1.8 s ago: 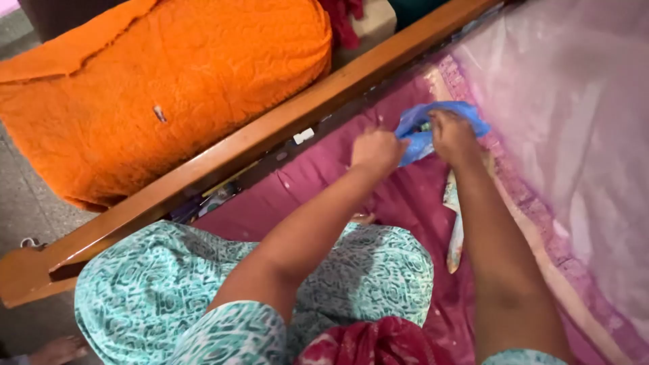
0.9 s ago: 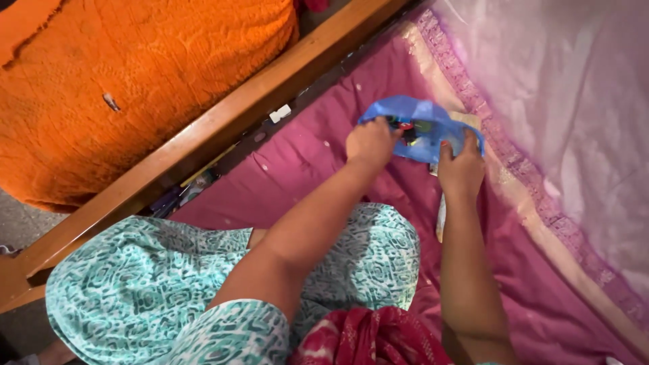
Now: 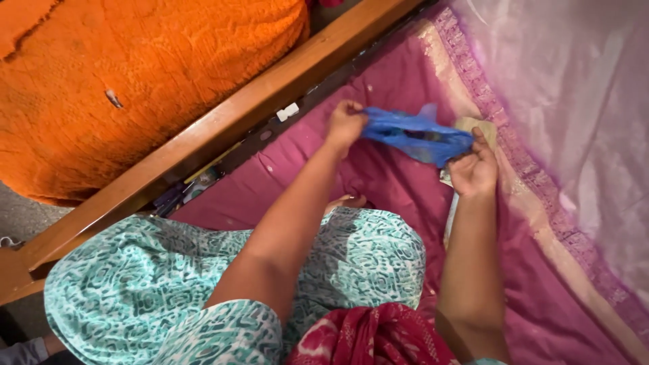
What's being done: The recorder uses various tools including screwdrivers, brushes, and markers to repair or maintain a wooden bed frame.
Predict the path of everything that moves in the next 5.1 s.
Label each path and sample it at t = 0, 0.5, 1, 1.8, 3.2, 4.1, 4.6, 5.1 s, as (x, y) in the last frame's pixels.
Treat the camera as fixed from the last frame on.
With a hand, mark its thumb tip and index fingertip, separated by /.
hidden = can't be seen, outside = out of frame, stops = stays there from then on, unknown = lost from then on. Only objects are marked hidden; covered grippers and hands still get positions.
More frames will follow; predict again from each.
blue plastic bag: (418, 137) (413, 130) (417, 127) (408, 128) stops
left hand: (365, 118)/(361, 108) (374, 128)/(385, 98) (353, 171)/(353, 147) (313, 221)/(303, 215) (145, 162)/(120, 143) (160, 165)/(160, 158) (166, 163)/(171, 158) (163, 163)/(166, 156)
right hand: (476, 143)/(476, 130) (414, 150)/(432, 127) (424, 158)/(453, 122) (317, 259)/(317, 220) (203, 195)/(193, 177) (270, 195)/(257, 185) (200, 219)/(187, 209) (270, 196)/(271, 190)

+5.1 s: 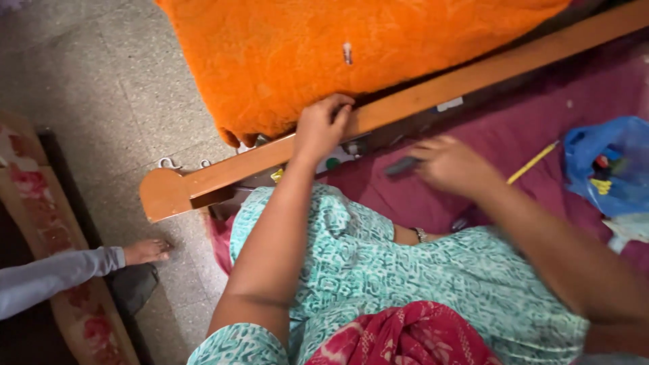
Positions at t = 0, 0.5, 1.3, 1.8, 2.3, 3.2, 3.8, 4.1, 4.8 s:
black-handled screwdriver: (403, 166) (474, 192) stops
small white plastic piece: (449, 103) (449, 103) (449, 103) (449, 103) (449, 103) (449, 103) (445, 98) (514, 163) (542, 163)
left hand: (349, 107)/(350, 101) (343, 94)/(347, 91) (340, 104)/(346, 98) (344, 113)/(352, 105) (354, 134)/(367, 113) (352, 100)/(358, 85) (354, 108)/(354, 89) (356, 101)/(352, 92) (365, 110)/(361, 97)
right hand: (420, 176)/(421, 171) (359, 156)/(356, 147) (348, 143)/(343, 129) (349, 157)/(342, 129) (347, 157)/(336, 138) (430, 114)/(433, 103) (435, 124)/(432, 111) (511, 166)/(509, 149) (304, 156)/(294, 142)

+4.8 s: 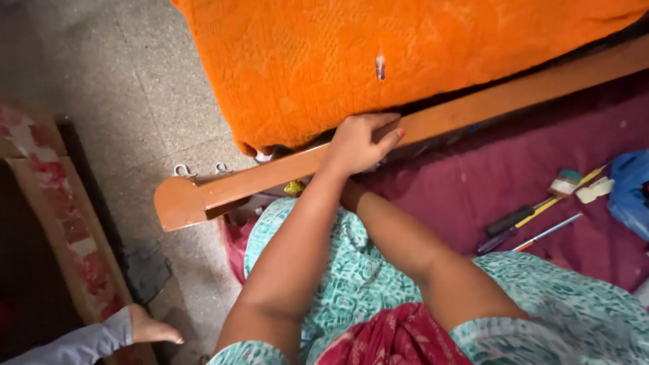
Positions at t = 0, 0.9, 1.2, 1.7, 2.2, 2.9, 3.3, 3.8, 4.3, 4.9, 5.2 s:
folded white paper: hidden hidden (365, 169) (444, 158) outside outside stops
yellow marker: hidden hidden hidden (497, 157) outside outside (589, 302) outside (625, 204) (637, 207) (637, 207)
round green lid: hidden (394, 158) hidden hidden hidden hidden hidden (645, 190) stops
left hand: (401, 131)/(396, 116) (395, 141)/(394, 118) (396, 140)/(397, 119) (401, 130)/(400, 114) (400, 123)/(404, 107) (395, 125)/(400, 102) (395, 122)/(398, 99) (392, 139)/(401, 108) (388, 138)/(394, 111) (388, 141)/(392, 121) (349, 139)/(355, 125)
right hand: (329, 167)/(319, 153) (334, 168)/(330, 147) (382, 157)/(378, 131) (501, 177)/(480, 167) outside (586, 298)/(578, 288) (561, 294)/(566, 292) outside (580, 234)/(585, 224) (494, 183)/(488, 171) (317, 186)/(307, 175)

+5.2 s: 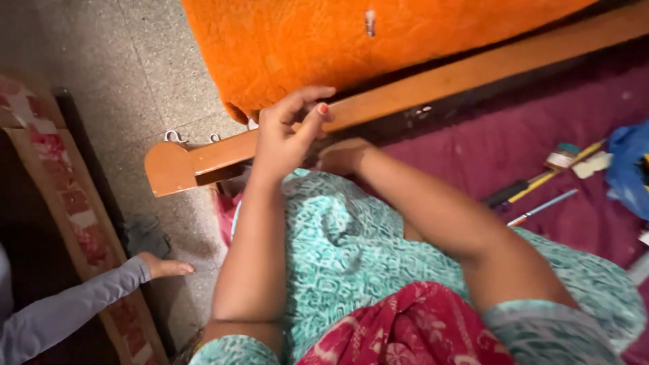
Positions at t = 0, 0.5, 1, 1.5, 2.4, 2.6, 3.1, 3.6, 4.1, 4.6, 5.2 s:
yellow and red packet: hidden hidden hidden (455, 130) outside stops
purple marker: hidden hidden hidden (393, 118) (393, 118) (393, 118) (385, 119) (380, 120) (379, 106) outside hidden
left hand: (328, 107)/(334, 92) (352, 104)/(361, 90) (357, 114)/(365, 99) (364, 109)/(372, 93) (385, 113)/(389, 78) (387, 109)/(393, 80) (397, 152)/(400, 133) (398, 129)/(381, 112) (389, 113)/(367, 93) outside (396, 113)/(384, 97)
right hand: (307, 163)/(297, 153) (302, 143)/(296, 134) (346, 139)/(343, 131) (459, 130)/(459, 110) (414, 109)/(410, 94) (411, 106)/(414, 92) (406, 113)/(403, 97) (417, 118)/(412, 108) outside outside (446, 124)/(452, 100)

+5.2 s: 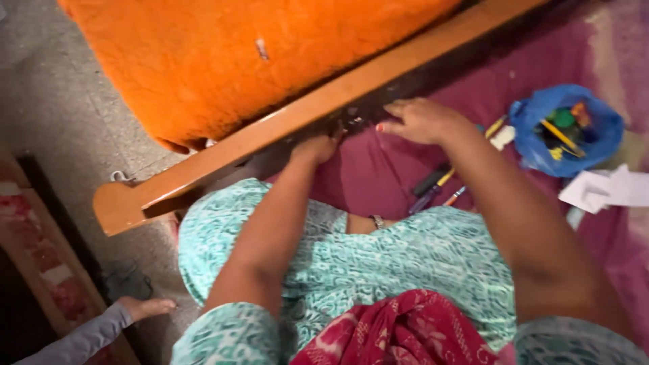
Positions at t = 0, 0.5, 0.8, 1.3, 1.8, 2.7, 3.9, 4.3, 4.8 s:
silver-white pen: hidden (357, 142) (359, 140) (363, 127) (414, 132) (561, 147) stops
left hand: (343, 129)/(333, 117) (351, 139)/(346, 125) (357, 142)/(355, 129) (353, 140)/(351, 128) (354, 131)/(346, 121) (341, 128)/(337, 117) (464, 140)/(479, 127) (432, 112)/(426, 95) (337, 145)/(328, 130)
right hand: (381, 130)/(386, 110) (368, 120)/(366, 98) (359, 134)/(358, 114) (355, 132)/(362, 120) (385, 90)/(396, 83) (606, 168)/(618, 161) (577, 160)/(594, 149) (561, 129)/(571, 114) (385, 107)/(392, 76)

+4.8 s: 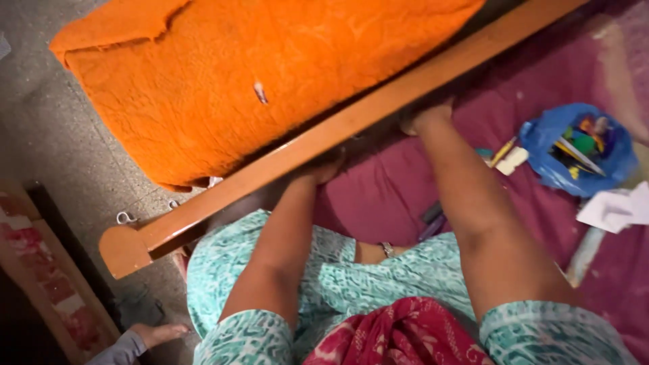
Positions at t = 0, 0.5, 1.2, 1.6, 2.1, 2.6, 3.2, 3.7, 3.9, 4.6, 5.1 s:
small blue pen cap: hidden hidden hidden hidden hidden (385, 135) (366, 161) (526, 223) (540, 202) (540, 187) (562, 221)
left hand: (346, 153)/(336, 135) (368, 145)/(358, 126) (372, 145)/(366, 122) (378, 146)/(370, 126) (384, 142)/(381, 127) (372, 144)/(372, 128) (381, 137)/(375, 119) (383, 127)/(378, 105) (399, 107)/(392, 89) (439, 99)/(437, 76) (380, 105)/(371, 93)
right hand: (396, 113)/(403, 79) (378, 131)/(376, 112) (398, 115)/(402, 87) (399, 118)/(402, 99) (395, 119)/(392, 100) (381, 132)/(382, 107) (383, 155)/(376, 146) (524, 229)/(528, 211) (534, 206)/(541, 192) (533, 191)/(534, 179) (569, 231)/(562, 212)

